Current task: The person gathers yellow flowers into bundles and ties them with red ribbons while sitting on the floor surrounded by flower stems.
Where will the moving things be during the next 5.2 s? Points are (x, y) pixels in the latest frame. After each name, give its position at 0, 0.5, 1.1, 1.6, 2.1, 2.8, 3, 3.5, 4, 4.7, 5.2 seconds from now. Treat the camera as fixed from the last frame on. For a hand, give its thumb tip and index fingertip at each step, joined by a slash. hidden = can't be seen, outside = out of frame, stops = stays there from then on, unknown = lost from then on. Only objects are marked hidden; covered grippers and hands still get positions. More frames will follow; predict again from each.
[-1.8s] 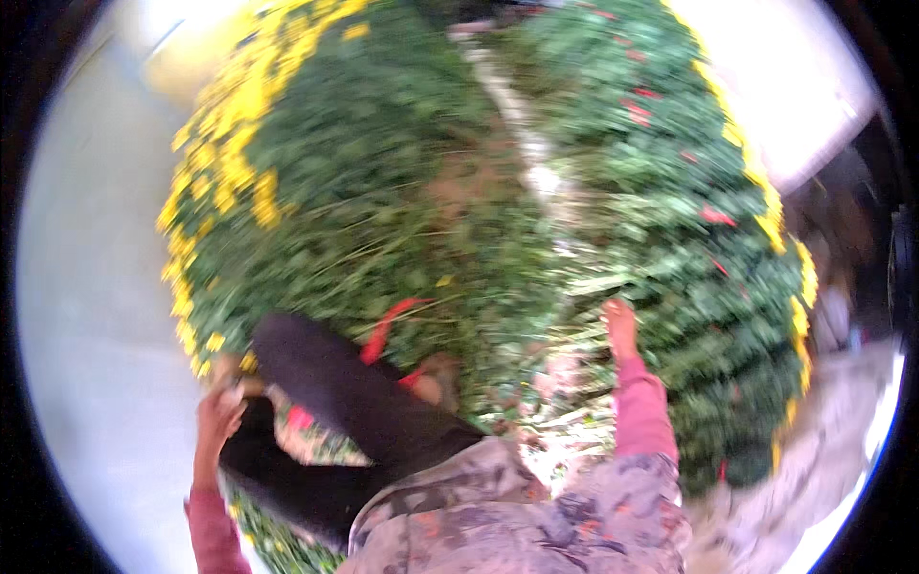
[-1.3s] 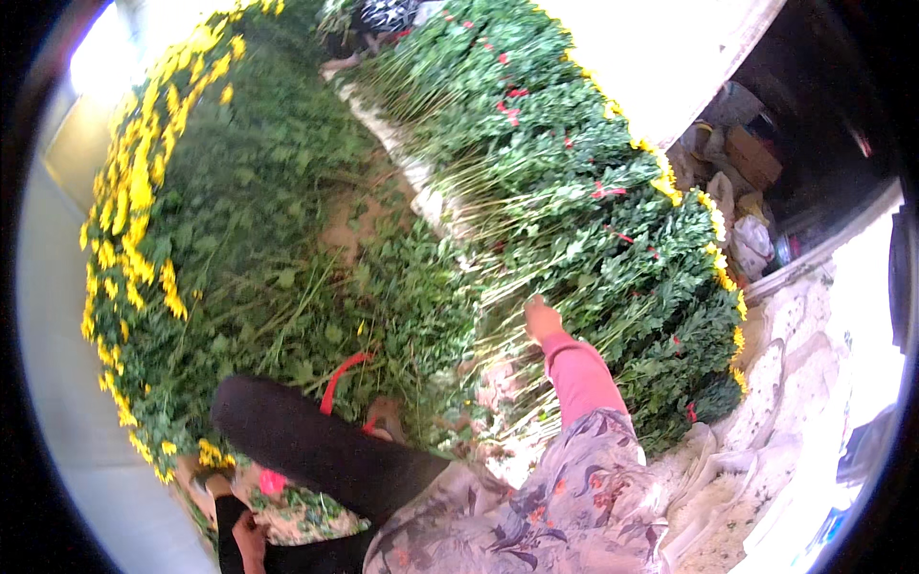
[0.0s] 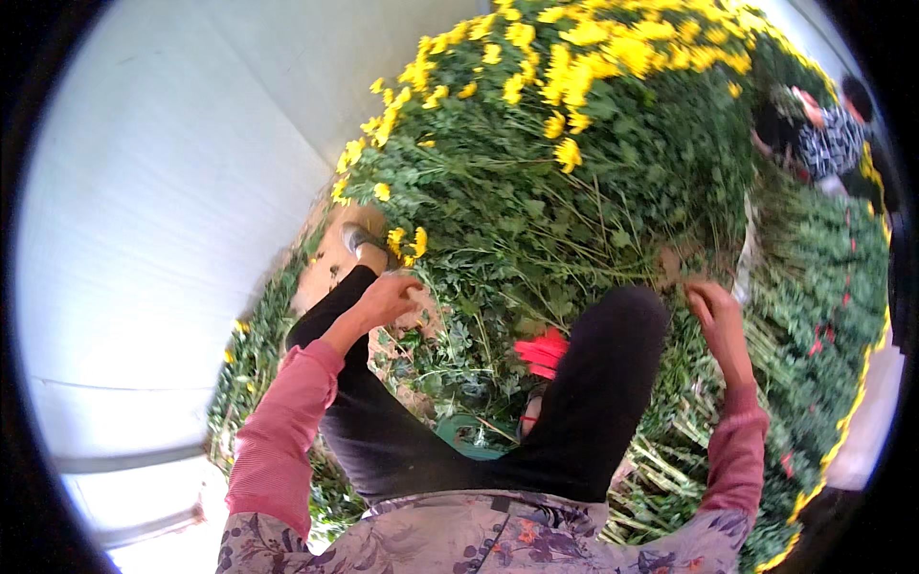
bunch of yellow chrysanthemums: hidden (460, 276) (451, 239) (422, 250) (376, 226) (363, 252) (330, 276) (330, 260) (370, 243) (409, 240) (351, 262)
yellow chrysanthemum stem: hidden hidden (454, 182) (453, 182) (435, 158) hidden hidden hidden hidden hidden hidden
yellow chrysanthemum stem: hidden hidden hidden hidden hidden (508, 235) (503, 155) hidden hidden hidden hidden
yellow chrysanthemum stem: hidden hidden hidden hidden (476, 203) (476, 203) (476, 203) (482, 203) (435, 213) hidden hidden
left hand: (418, 308)/(419, 288) (500, 341)/(491, 330) (485, 250)/(470, 250) (440, 241)/(450, 262) (365, 229)/(378, 228) (366, 235)/(373, 231) (316, 267)/(331, 259) (332, 243)/(342, 239) (381, 233)/(389, 229) (395, 247)/(415, 240) (358, 256)/(362, 249)
right hand: (694, 296)/(692, 291) (520, 276)/(523, 251) (527, 279)/(520, 260) (467, 193)/(470, 179) (466, 187)/(474, 178) (514, 262)/(527, 243) (506, 190)/(502, 198) (479, 220)/(491, 204) (450, 232)/(458, 226) (448, 258)/(443, 247) (492, 228)/(495, 217)

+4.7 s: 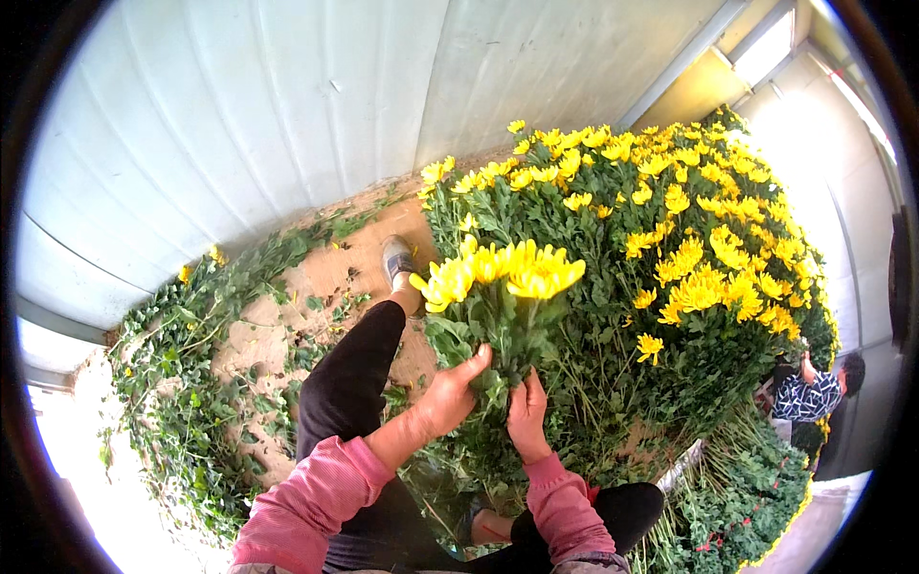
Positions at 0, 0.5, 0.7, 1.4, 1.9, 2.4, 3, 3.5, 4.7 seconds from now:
bunch of yellow chrysanthemums: (491, 344) (420, 329) (414, 325) (412, 329) (370, 335) (385, 330) (401, 332) (399, 335) (411, 338)
yellow chrysanthemum stem: hidden (517, 317) (525, 305) (533, 331) hidden hidden hidden hidden hidden
yellow chrysanthemum stem: hidden hidden hidden hidden hidden hidden (581, 318) (660, 296) (665, 182)
left hand: (487, 357)/(501, 353) (433, 331)/(437, 322) (426, 325)/(431, 316) (425, 333)/(424, 319) (378, 340)/(389, 333) (394, 333)/(400, 321) (410, 339)/(419, 327) (410, 344)/(416, 334) (429, 342)/(424, 326)
right hand: (513, 381)/(510, 365) (530, 341)/(538, 333) (539, 332)/(542, 327) (538, 380)/(544, 368) (445, 378)/(458, 364) (499, 360)/(496, 374) (582, 335)/(588, 325) (638, 330)/(632, 319) (653, 228)/(644, 231)

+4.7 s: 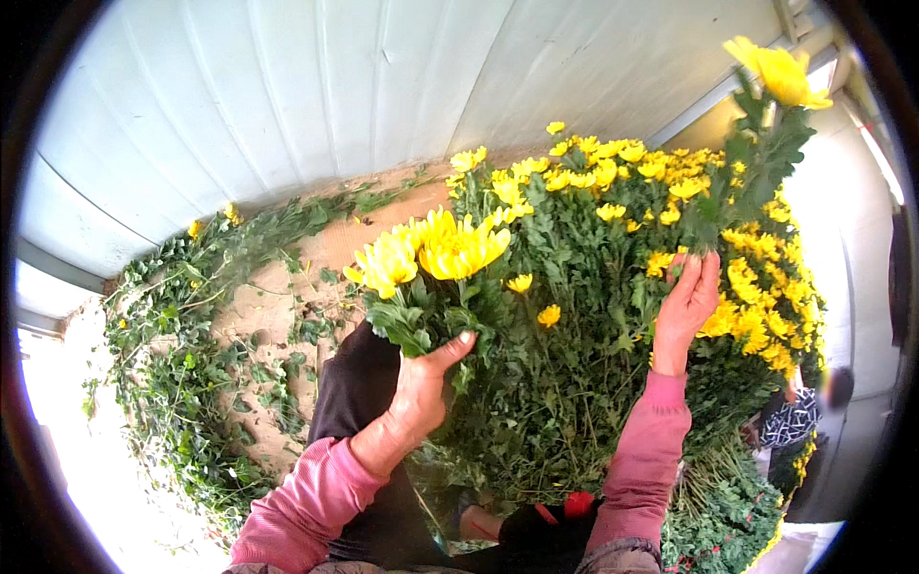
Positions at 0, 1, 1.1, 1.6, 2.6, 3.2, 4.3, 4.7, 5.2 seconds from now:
bunch of yellow chrysanthemums: (442, 327) (402, 293) (395, 289) (298, 382) (410, 341) (426, 343) (286, 482) (289, 474) (412, 281)
yellow chrysanthemum stem: hidden hidden hidden hidden hidden hidden hidden (496, 479) (496, 348)
left hand: (462, 335)/(457, 317) (401, 291)/(413, 278) (390, 290)/(404, 280) (191, 344)/(222, 318) (405, 360)/(406, 338) (444, 384)/(451, 345) (168, 467)/(179, 443) (224, 444)/(252, 430) (426, 301)/(456, 307)
right hand: (693, 257)/(684, 258) (473, 386)/(490, 354) (474, 391)/(491, 360) (482, 421)/(492, 402) (561, 415)/(582, 375) (478, 404)/(495, 376) (494, 504)/(492, 500) (505, 479)/(510, 471) (495, 398)/(495, 390)

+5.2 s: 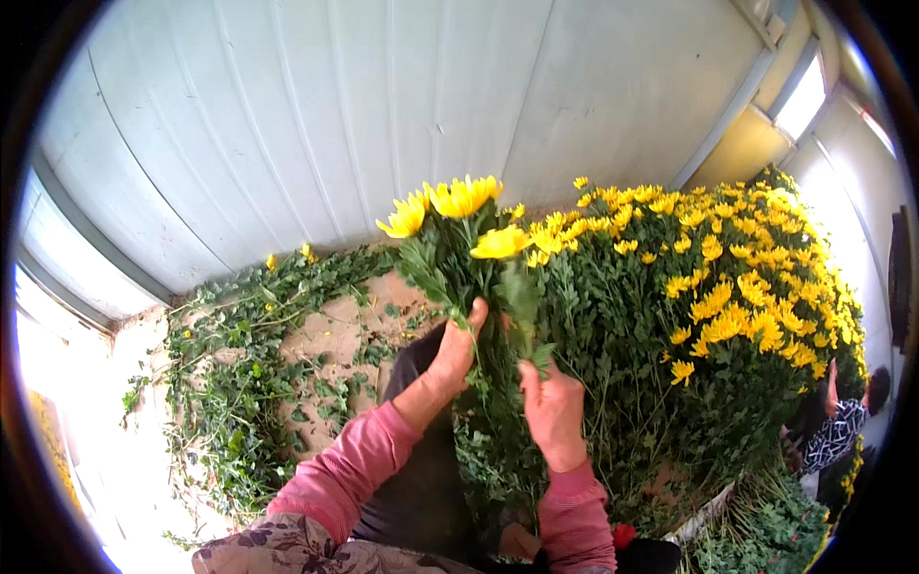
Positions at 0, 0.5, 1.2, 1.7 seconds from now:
bunch of yellow chrysanthemums: (462, 287) (412, 304) (476, 300) (468, 312)
yellow chrysanthemum stem: hidden (545, 367) (557, 343) hidden
left hand: (472, 299)/(495, 309) (434, 300)/(444, 315) (493, 316)/(503, 321) (500, 332)/(499, 323)
right hand: (525, 368)/(525, 366) (533, 366)/(536, 363) (542, 385)/(553, 356) (499, 401)/(504, 360)

